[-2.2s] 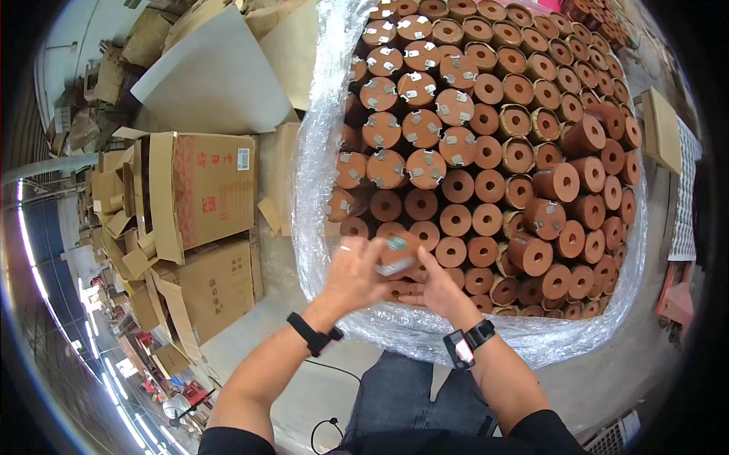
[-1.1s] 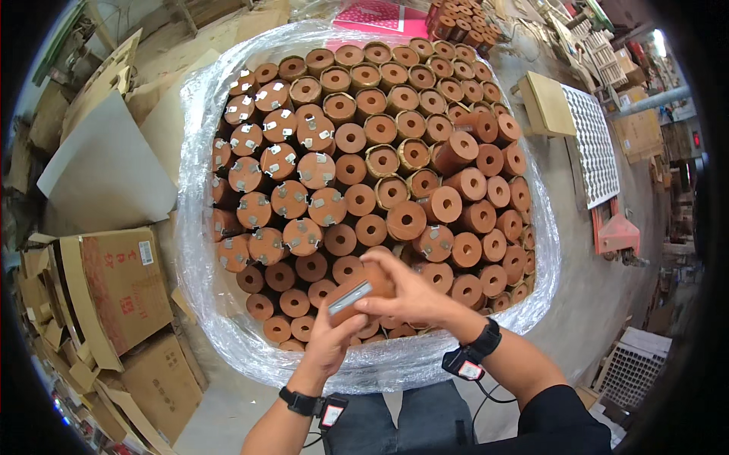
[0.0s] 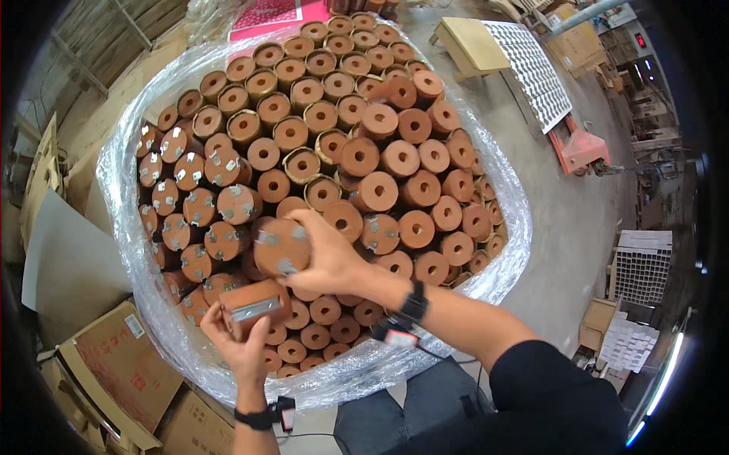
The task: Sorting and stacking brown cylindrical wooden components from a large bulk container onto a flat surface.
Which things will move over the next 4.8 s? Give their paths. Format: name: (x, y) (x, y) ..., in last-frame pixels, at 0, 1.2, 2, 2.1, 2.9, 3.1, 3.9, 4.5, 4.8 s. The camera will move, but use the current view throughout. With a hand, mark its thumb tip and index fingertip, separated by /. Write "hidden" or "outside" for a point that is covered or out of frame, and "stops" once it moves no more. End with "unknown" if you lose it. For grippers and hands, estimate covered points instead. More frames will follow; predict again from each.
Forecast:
brown wooden cylinder with metal clips: (255, 307) (343, 109) (377, 95) (364, 98) stops
brown wooden cylinder with metal clips: (282, 247) (475, 176) (490, 174) (489, 175) (492, 169) stops
brown wooden cylinder with metal clips: (221, 288) hidden hidden hidden (246, 299) (275, 306) (253, 329) (272, 322) (270, 253)
brown wooden cylinder with metal clips: (196, 262) hidden hidden hidden (217, 267) (225, 268) (255, 285) (281, 292) hidden
brown wooden cylinder with metal clips: (223, 240) hidden hidden hidden (229, 239) (237, 247) (272, 257) (301, 261) (446, 132)
left hand: (260, 320)/(222, 301) (343, 86)/(322, 103) (337, 115)/(307, 90) (353, 124)/(320, 97) (280, 304)/(229, 280) (318, 332)/(290, 312) (280, 329)/(232, 317) (290, 329)/(250, 309) (291, 276)/(238, 249)
right hand: (287, 277)/(291, 218) (474, 157)/(477, 161) (467, 159)/(469, 158) (479, 159)/(482, 154) (261, 248)/(228, 236) (273, 262)/(244, 247) (283, 291)/(267, 279) (300, 300)/(287, 291) (462, 172)/(461, 140)

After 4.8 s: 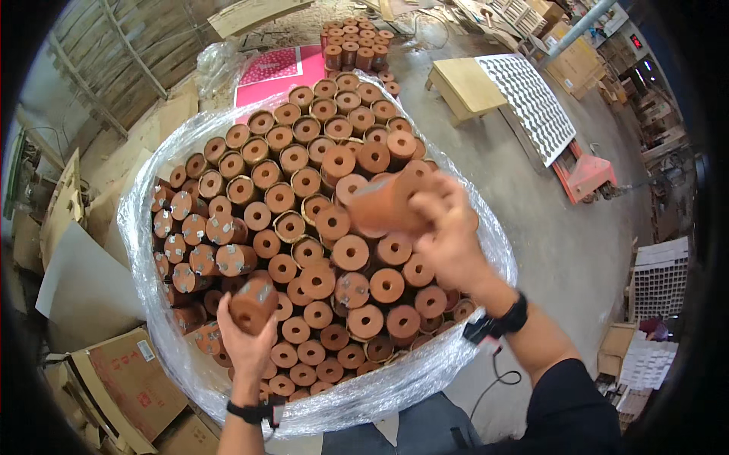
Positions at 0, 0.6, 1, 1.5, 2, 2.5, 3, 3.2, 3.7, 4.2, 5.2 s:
brown wooden cylinder with metal clips: (253, 301) (281, 133) (341, 131) stops
brown wooden cylinder with metal clips: hidden hidden hidden (316, 343) (221, 339) (407, 297) (438, 113) (383, 82) (383, 95) (376, 100) (376, 100)
brown wooden cylinder with metal clips: (390, 201) (357, 125) (372, 121) stops
brown wooden cylinder with metal clips: (210, 338) (210, 338) (210, 338) (217, 336) (195, 319) (269, 356) (289, 149) (307, 139) hidden hidden hidden
brown wooden cylinder with metal clips: (186, 278) (186, 278) (186, 278) (186, 278) (186, 278) (186, 278) (186, 278) (186, 278) (186, 278) (189, 284) (235, 313)
brown wooden cylinder with metal clips: (204, 260) (204, 260) (204, 260) (204, 260) (204, 260) (204, 260) (204, 260) (204, 260) (204, 260) (211, 267) (234, 294)
brown wooden cylinder with metal clips: (233, 259) (233, 259) (233, 259) (233, 259) (233, 259) (233, 259) (233, 259) (233, 259) (233, 259) (233, 259) (266, 278)
left hand: (271, 320)/(228, 296) (313, 143)/(283, 119) (360, 145)/(327, 118) (203, 337)/(196, 339) (205, 328)/(175, 318) (257, 355)/(256, 339) (301, 148)/(281, 148) (323, 138)/(303, 131) (255, 196)/(224, 176) (236, 255)/(206, 238) (244, 318)/(222, 306)
right hand: (412, 234)/(407, 206) (363, 134)/(366, 127) (386, 149)/(379, 129) (316, 351)/(300, 331) (231, 355)/(227, 325) (402, 319)/(431, 282) (433, 127)/(446, 92) (383, 89)/(389, 58) (377, 97)/(382, 76) (227, 235)/(230, 207) (273, 297)/(256, 282)

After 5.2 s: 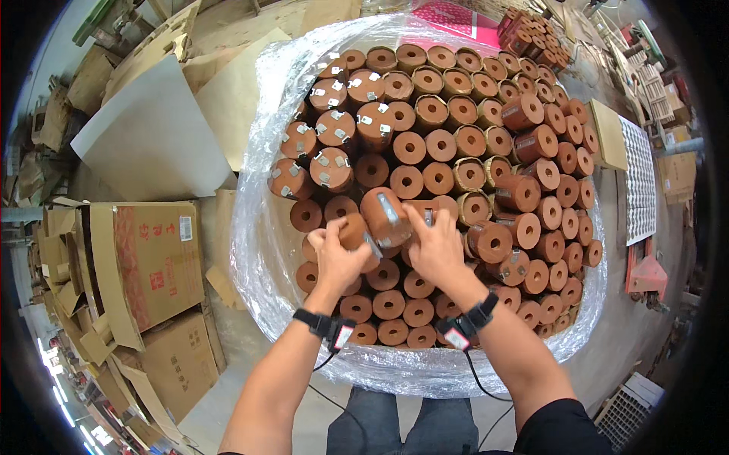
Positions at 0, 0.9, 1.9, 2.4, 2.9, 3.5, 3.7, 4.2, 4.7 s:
brown wooden cylinder with metal clips: (357, 235) (361, 277) (359, 284) (353, 318) (334, 311) (493, 236) (546, 252) (571, 260) (573, 285)
brown wooden cylinder with metal clips: (385, 216) (399, 273) (380, 296) (391, 300) (599, 214) (579, 168) (578, 174) (575, 160) (575, 163)
brown wooden cylinder with metal clips: (428, 214) (430, 272) (595, 205) (598, 211) stops
left hand: (365, 245)/(339, 221) (381, 301)/(385, 251) (372, 310)/(352, 273) (379, 326)/(368, 298) (355, 315)/(318, 301) (519, 258)/(495, 204) (558, 270)/(552, 219) (576, 281)/(586, 233) (576, 294)/(587, 272)
right hand: (421, 237)/(411, 213) (422, 285)/(427, 266) (591, 209)/(602, 192) (384, 311)/(371, 290) (587, 232)/(602, 202) (579, 166)/(578, 159) (579, 173)/(577, 167) (579, 153)/(578, 157) (580, 248)/(572, 250)

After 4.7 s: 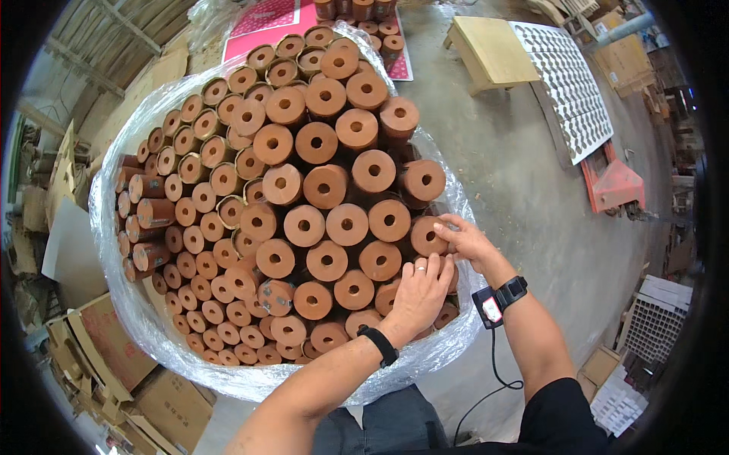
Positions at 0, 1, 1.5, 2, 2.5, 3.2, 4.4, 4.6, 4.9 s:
left hand: (442, 289)/(450, 258) (292, 441)/(284, 431) outside (246, 454)/(256, 451) (199, 436)/(212, 437) (195, 436)/(202, 437) (107, 333)/(106, 320) (109, 286)/(111, 269) (109, 219)/(123, 203)
right hand: (437, 225)/(437, 226) (428, 323)/(424, 318) (229, 363)/(230, 358) (190, 300)/(190, 300) (165, 292)/(167, 287) (199, 363)/(208, 354) (210, 373)/(218, 366) (166, 336)/(172, 333) (151, 280)/(158, 280)

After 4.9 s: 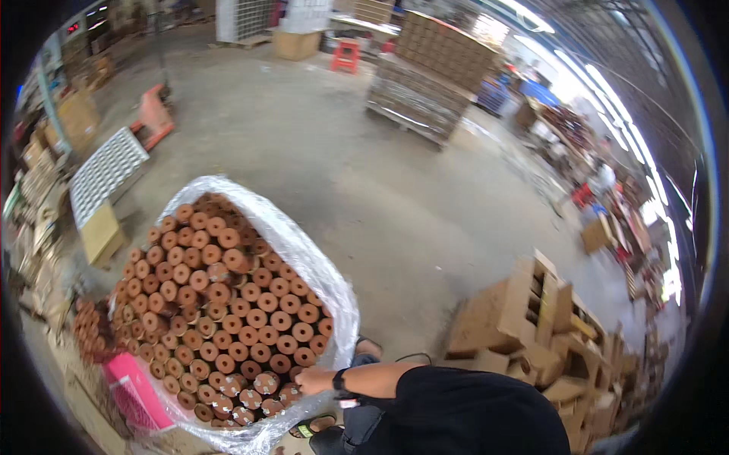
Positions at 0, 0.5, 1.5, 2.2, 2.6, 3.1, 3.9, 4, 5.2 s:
brown wooden cylinder with metal clips: hidden hidden (247, 443) (239, 440) (215, 438) (186, 430) (135, 368) (137, 367) (142, 354)
brown wooden cylinder with metal clips: hidden hidden (248, 423) (248, 423) (239, 420) (227, 415) (161, 378) (164, 376) (162, 365)
brown wooden cylinder with metal clips: hidden hidden (226, 405) (226, 405) (226, 405) (226, 405) (226, 405) (226, 405) (244, 389)
left hand: (298, 454)/(279, 447) (256, 444)/(223, 421) outside outside/(255, 454) (200, 437)/(214, 431) (196, 437)/(175, 421) (146, 388)/(151, 366) (147, 386)/(152, 365) (230, 406)/(240, 407)
right hand: (301, 388)/(302, 385) (299, 414)/(298, 405) (321, 437)/(312, 432) (246, 450)/(225, 437) (218, 448)/(210, 426) (231, 431)/(220, 415) (165, 396)/(171, 377) (169, 392)/(174, 374) (247, 387)/(252, 379)

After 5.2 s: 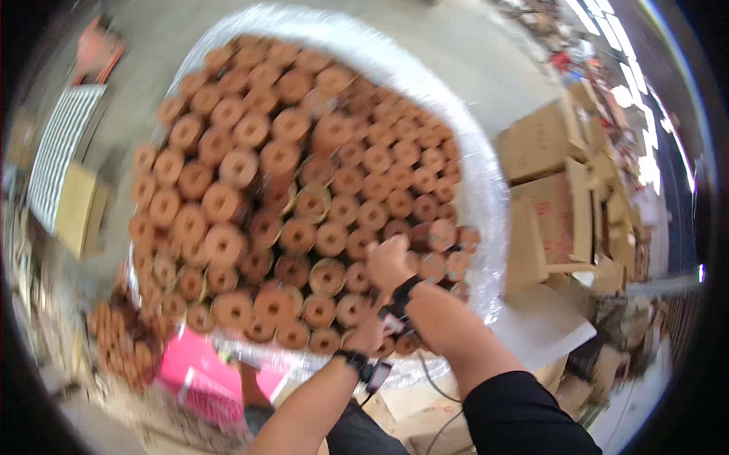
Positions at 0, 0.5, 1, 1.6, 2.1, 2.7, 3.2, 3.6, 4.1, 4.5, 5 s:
brown wooden cylinder with metal clips: (232, 311) (232, 311) (232, 311) (247, 307) (181, 347) (149, 325) (160, 326) (166, 331) hidden hidden hidden
brown wooden cylinder with metal clips: (277, 305) (277, 305) (277, 305) (292, 299) (293, 305) (167, 356) (134, 310) (134, 308) hidden hidden hidden
brown wooden cylinder with metal clips: hidden (337, 356) (263, 345) (274, 334) (212, 368) (167, 332) (173, 335) (181, 333) hidden hidden hidden
brown wooden cylinder with metal clips: (399, 264) (361, 306) (288, 341) (302, 339) (303, 339) (183, 384) (140, 322) hidden hidden hidden hidden
left hand: (389, 304)/(390, 298) (341, 366)/(328, 334) (278, 357)/(252, 340) (275, 333)/(262, 298) (217, 380)/(202, 353) (170, 333)/(154, 325) (174, 340)/(159, 328) (190, 340)/(174, 330) (155, 347)/(143, 336) (327, 346)/(320, 326) (359, 316)/(352, 310)
right hand: (380, 268)/(384, 252) (365, 318)/(372, 269) (302, 359)/(296, 318) (308, 335)/(309, 288) (332, 333)/(322, 293) (212, 388)/(199, 359) (161, 316)/(151, 307) (165, 318)/(153, 307) (314, 339)/(324, 318) (401, 292)/(433, 269) (401, 276)/(430, 253)

